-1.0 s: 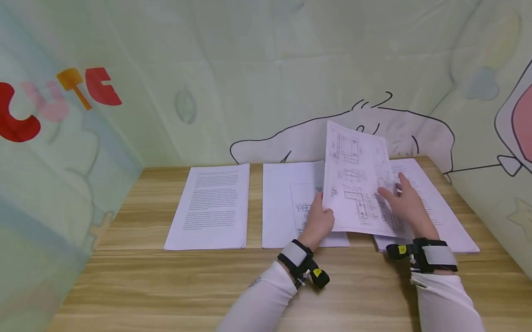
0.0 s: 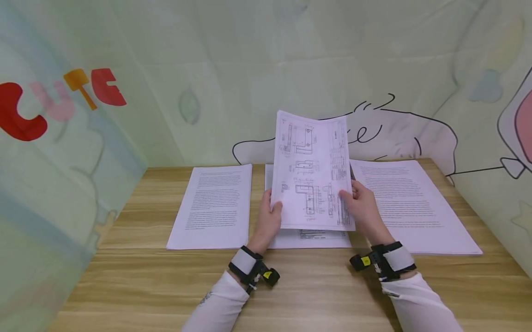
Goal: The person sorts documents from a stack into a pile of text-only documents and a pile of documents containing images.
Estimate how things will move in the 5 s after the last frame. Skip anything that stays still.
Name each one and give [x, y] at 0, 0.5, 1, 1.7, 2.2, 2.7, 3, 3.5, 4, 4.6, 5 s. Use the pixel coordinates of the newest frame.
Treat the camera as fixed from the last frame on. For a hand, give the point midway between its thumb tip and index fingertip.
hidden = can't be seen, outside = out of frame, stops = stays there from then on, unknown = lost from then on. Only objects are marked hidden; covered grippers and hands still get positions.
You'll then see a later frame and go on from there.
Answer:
technical drawing sheet: [312, 172] [300, 194] [302, 200] stops
plain text sheet: [403, 202] [403, 202] [403, 202] [403, 202] [403, 202] [403, 202] [403, 202] [406, 198] [402, 198] [388, 187] [355, 177]
left hand: [285, 193] [279, 209] [278, 219] [281, 202] [317, 196] [350, 203] [364, 215] [378, 220] [378, 221] [356, 211] [328, 202]
right hand: [346, 184] [338, 200] [341, 204] [357, 193] [386, 180] [413, 189] [423, 196] [426, 201] [422, 200] [412, 194] [392, 180]

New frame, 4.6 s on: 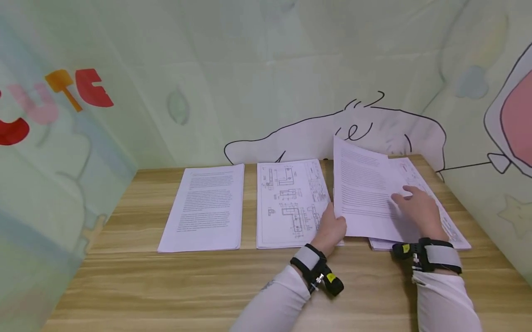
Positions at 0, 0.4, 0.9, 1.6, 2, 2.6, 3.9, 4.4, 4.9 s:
plain text sheet: [369, 192] [343, 179] [311, 167] [269, 170] [238, 183] [207, 195] [206, 205] stops
left hand: [348, 209] [320, 201] [285, 193] [244, 196] [214, 200] [184, 210] [176, 214] [193, 202] [227, 192]
right hand: [402, 191] [383, 178] [345, 176] [303, 186] [272, 195] [246, 207] [248, 212] [296, 197] [355, 183]

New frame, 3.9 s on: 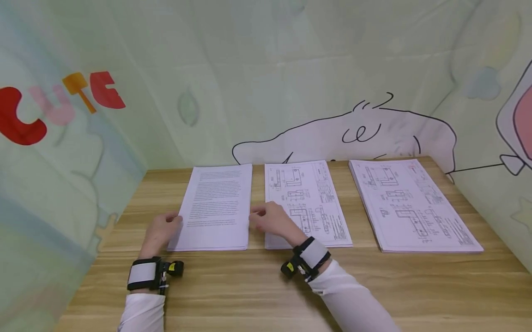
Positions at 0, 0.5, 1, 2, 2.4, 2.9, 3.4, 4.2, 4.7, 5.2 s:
technical drawing sheet: [404, 201] [404, 201] [404, 201] [404, 201] [404, 201] [402, 200] [401, 200] [391, 200] [378, 188] [346, 171]
left hand: [185, 214] [202, 202] [235, 192] [338, 202] [364, 217] [380, 222] [380, 223] [376, 217] [358, 210] [324, 198]
right hand: [256, 212] [305, 198] [364, 184] [416, 196] [429, 200] [427, 203] [428, 202] [423, 197] [411, 186] [380, 180]

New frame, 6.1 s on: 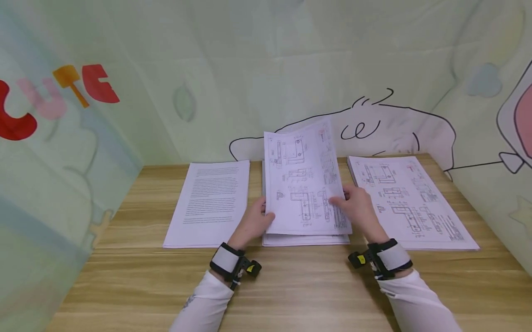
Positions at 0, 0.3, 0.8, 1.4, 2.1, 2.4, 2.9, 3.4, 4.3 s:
technical drawing sheet: [303, 182] [302, 189] [301, 197] stops
technical drawing sheet: [402, 198] [402, 198] [402, 198] [402, 198] [402, 198] [402, 198] [402, 198] [400, 198] [389, 198]
left hand: [279, 205] [279, 213] [278, 219] [270, 218] [315, 199] [337, 203] [365, 215] [377, 219] [375, 218]
right hand: [338, 195] [337, 199] [342, 200] [345, 200] [390, 186] [413, 191] [426, 197] [426, 201] [408, 206]

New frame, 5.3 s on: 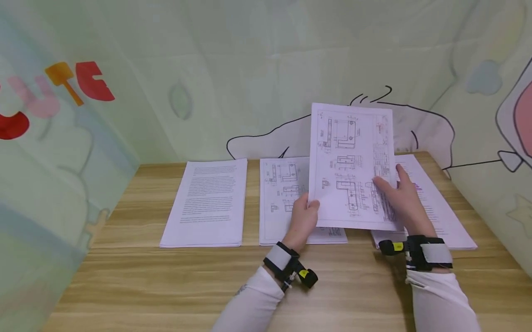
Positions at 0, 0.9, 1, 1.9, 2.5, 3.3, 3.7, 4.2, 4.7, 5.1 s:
technical drawing sheet: [352, 167] [304, 178] [301, 186] [298, 197] stops
text sheet with purple highlighting: [422, 196] [422, 196] [422, 196] [422, 196] [422, 196] [422, 196] [422, 196] [397, 198] [394, 197] [384, 195]
left hand: [324, 193] [281, 202] [279, 207] [273, 218] [273, 201] [343, 206] [360, 211] [375, 218] [376, 219] [363, 214]
right hand: [393, 170] [338, 187] [335, 190] [334, 196] [348, 185] [401, 187] [421, 195] [420, 200] [417, 200] [410, 195]

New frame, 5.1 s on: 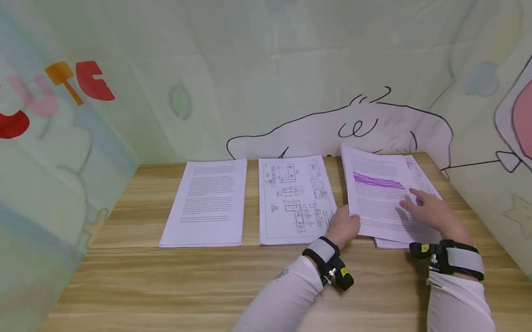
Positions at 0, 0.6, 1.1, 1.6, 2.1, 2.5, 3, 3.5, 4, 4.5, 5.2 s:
text sheet with purple highlighting: [382, 194] [353, 172] [327, 162] [293, 166] [250, 173] [219, 181] [210, 198] stops
left hand: [362, 214] [324, 196] [299, 191] [263, 192] [223, 198] [190, 202] [178, 212] [177, 212] [177, 201] [213, 194] [287, 188]
right hand: [409, 195] [396, 171] [360, 173] [327, 184] [286, 191] [256, 200] [248, 204] [244, 214] [254, 209] [308, 192] [378, 177]

